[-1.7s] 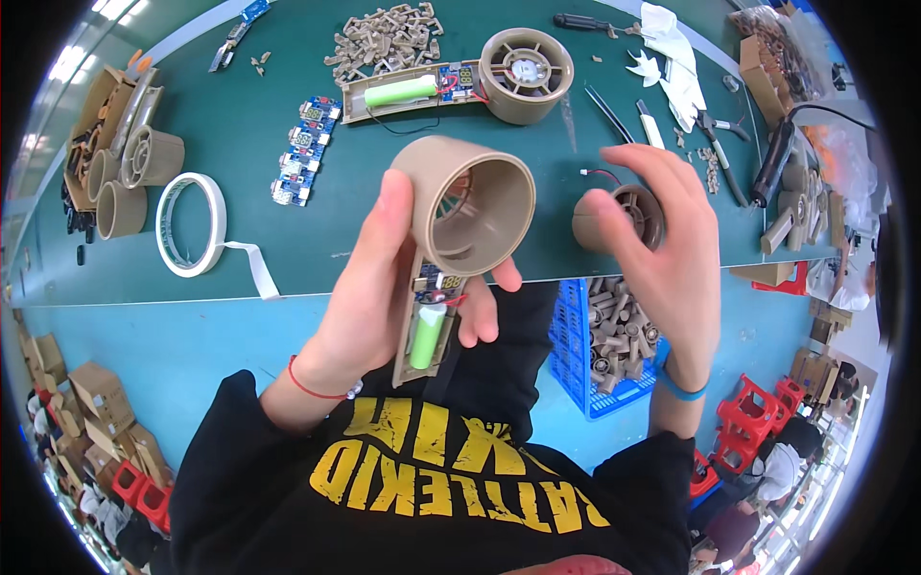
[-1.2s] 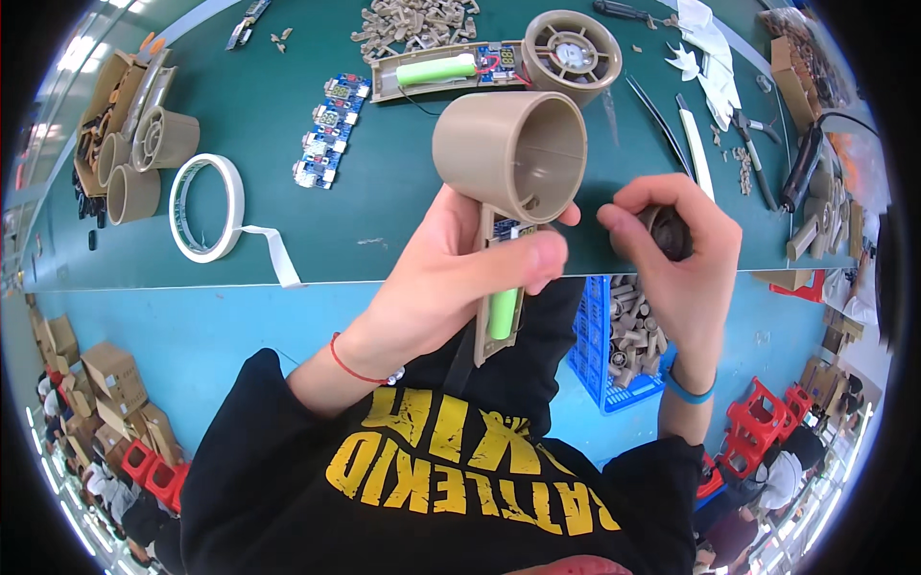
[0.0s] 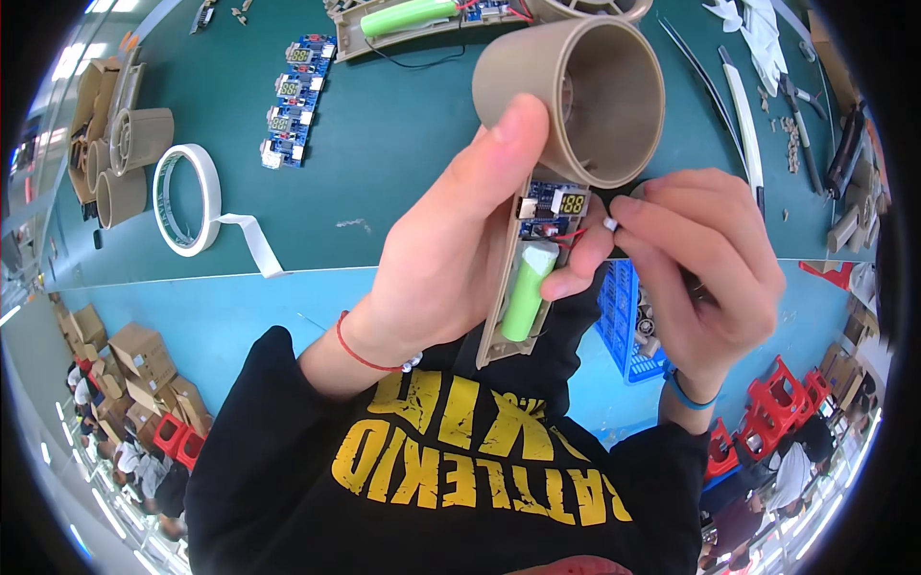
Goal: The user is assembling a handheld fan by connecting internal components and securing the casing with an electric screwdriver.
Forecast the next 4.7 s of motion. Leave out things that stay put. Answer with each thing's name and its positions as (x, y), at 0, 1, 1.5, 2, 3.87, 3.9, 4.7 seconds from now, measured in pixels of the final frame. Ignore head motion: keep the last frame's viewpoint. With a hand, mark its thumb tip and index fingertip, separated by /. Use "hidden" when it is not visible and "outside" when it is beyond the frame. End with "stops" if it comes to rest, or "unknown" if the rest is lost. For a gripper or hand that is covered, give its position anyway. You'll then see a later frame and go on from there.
tan fan body with green battery: (554, 184) (603, 170) (598, 181) (613, 187) (683, 232) (683, 231) (596, 160)
tan cylindrical fan motor housing: (688, 266) (688, 262) (703, 268) (705, 269) (732, 380) (726, 382) (733, 313)
left hand: (493, 86)/(625, 147) (505, 190)/(640, 167) (472, 115)/(665, 227) (469, 145)/(667, 222) (660, 280)/(671, 214) (669, 286)/(672, 223) (619, 226)/(611, 136)
right hand: (626, 234)/(638, 207) (651, 225)/(652, 204) (637, 234)/(655, 201) (643, 237)/(647, 209) (653, 533)/(816, 281) (654, 533)/(816, 281) (819, 318)/(672, 168)

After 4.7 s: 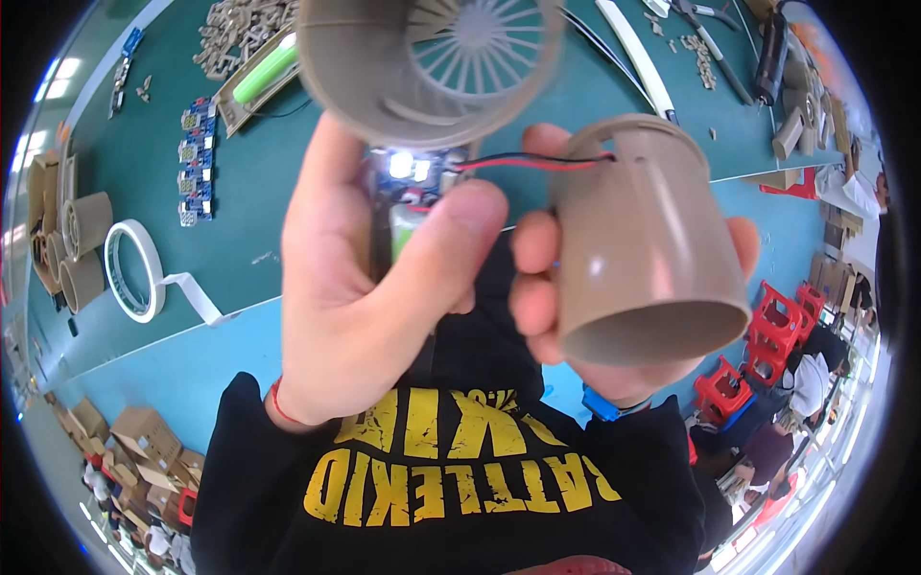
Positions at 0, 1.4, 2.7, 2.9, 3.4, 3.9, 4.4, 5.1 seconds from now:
tan fan body with green battery: (417, 137) (95, 197) (412, 95) (414, 107) stops
tan cylindrical fan motor housing: (645, 241) (370, 468) (607, 169) (566, 154) (546, 163) (534, 188) (544, 187) (563, 192)
black electric screwdriver: (771, 55) (771, 55) (771, 55) (771, 55) (758, 44) hidden (806, 263) (751, 227)
left hand: (452, 192)/(437, 108) (271, 276)/(240, 224) (426, 136)/(378, 78) (408, 155)/(384, 59) (528, 228)/(571, 138) (552, 232)/(586, 162) (551, 215)/(525, 114) (562, 219)/(536, 116)
right hand: (764, 216)/(523, 115) (398, 572)/(259, 427) (543, 198)/(634, 64) (524, 213)/(571, 62) (746, 34)/(774, 48) unknown

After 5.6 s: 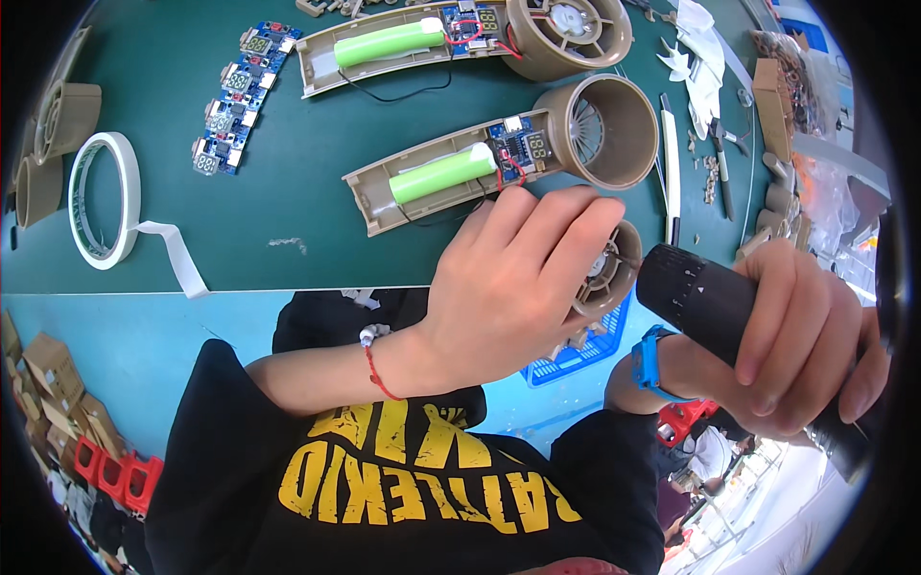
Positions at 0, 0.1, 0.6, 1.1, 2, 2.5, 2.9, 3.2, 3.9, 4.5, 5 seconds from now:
tan cylindrical fan motor housing: (600, 266) (601, 265) (601, 260) (605, 260) (614, 259) (619, 263) stops
black electric screwdriver: (748, 338) (747, 332) (757, 339) (752, 330) (759, 328) (759, 326) (768, 323) stops
left hand: (582, 286)/(613, 204) (586, 288)/(615, 206) (584, 278)/(615, 204) (586, 283)/(618, 201) (592, 277)/(623, 196) (596, 278)/(626, 198) (600, 260)/(611, 205) (605, 276)/(621, 201) (592, 258)/(613, 205) (606, 275)/(620, 201) (596, 259)/(610, 207)
right hand: (799, 457)/(839, 382) (818, 432)/(838, 374) (814, 443)/(831, 411) (814, 442)/(844, 395) unknown

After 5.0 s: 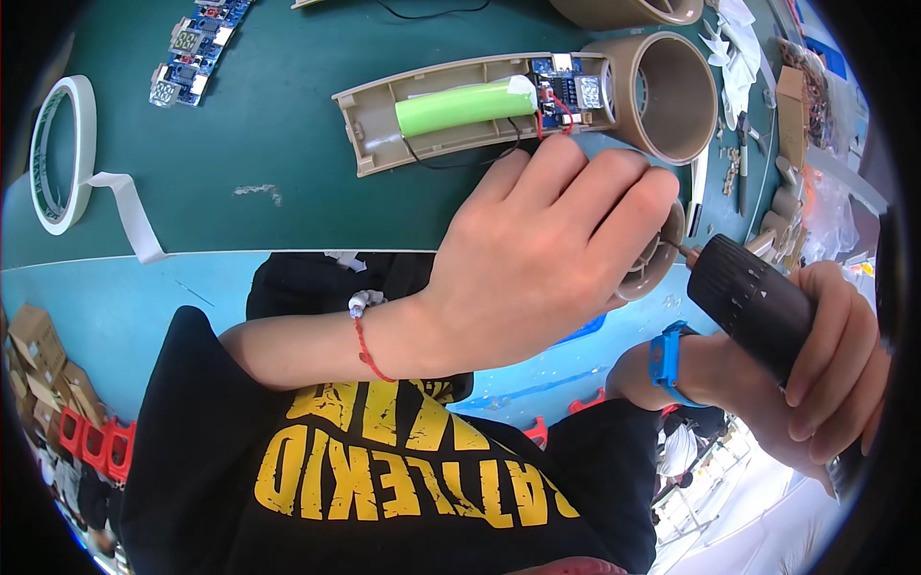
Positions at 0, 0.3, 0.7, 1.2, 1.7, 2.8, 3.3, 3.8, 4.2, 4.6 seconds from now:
left hand: (620, 239)/(648, 184) (622, 256)/(659, 181) (623, 256)/(657, 179) (626, 257)/(659, 179) (622, 255)/(658, 178) (618, 235)/(647, 184) (621, 232)/(649, 184) (625, 231)/(648, 186) stops

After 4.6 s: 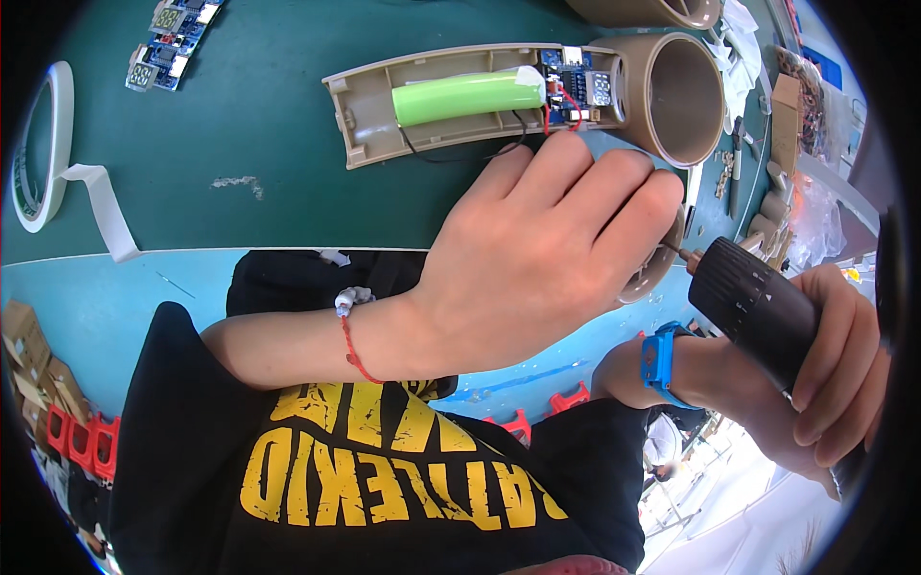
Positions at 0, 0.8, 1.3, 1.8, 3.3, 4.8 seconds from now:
black electric screwdriver: hidden hidden (788, 343) (776, 328) (776, 340) (775, 323)
left hand: (623, 233)/(646, 186) (620, 245)/(651, 182) (618, 245)/(654, 177) (621, 246)/(656, 178) (617, 257)/(654, 178) (614, 253)/(655, 181)

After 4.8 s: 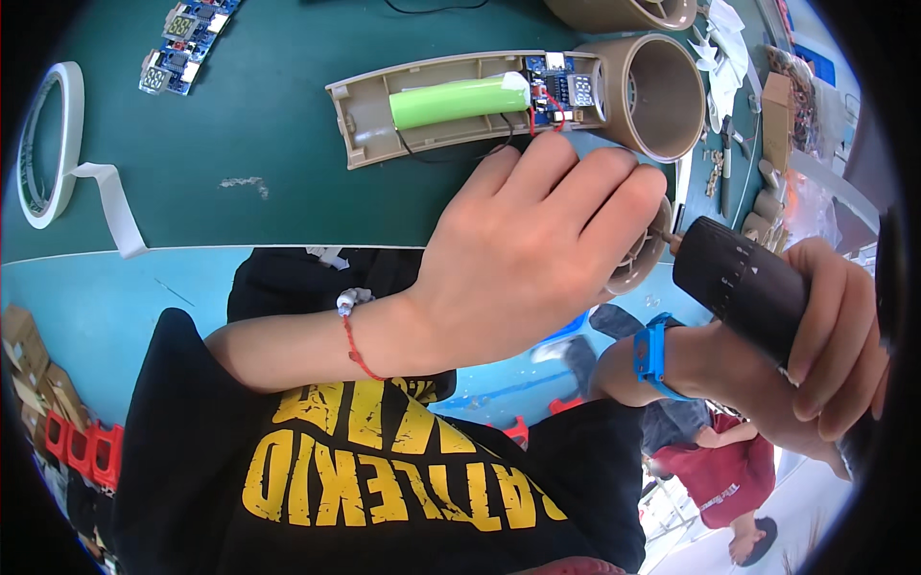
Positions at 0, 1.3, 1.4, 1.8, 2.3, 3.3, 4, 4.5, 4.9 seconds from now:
black electric screwdriver: (768, 316) (776, 323) (773, 326) (774, 329) (766, 318) (767, 317) (760, 345) (755, 374) (757, 380)
left hand: (607, 252)/(644, 181) (595, 251)/(646, 182) (599, 250)/(648, 183) (605, 247)/(644, 180) (602, 243)/(640, 177) (602, 227)/(627, 180) (607, 226)/(629, 184) (609, 227)/(632, 186) (607, 249)/(643, 177)

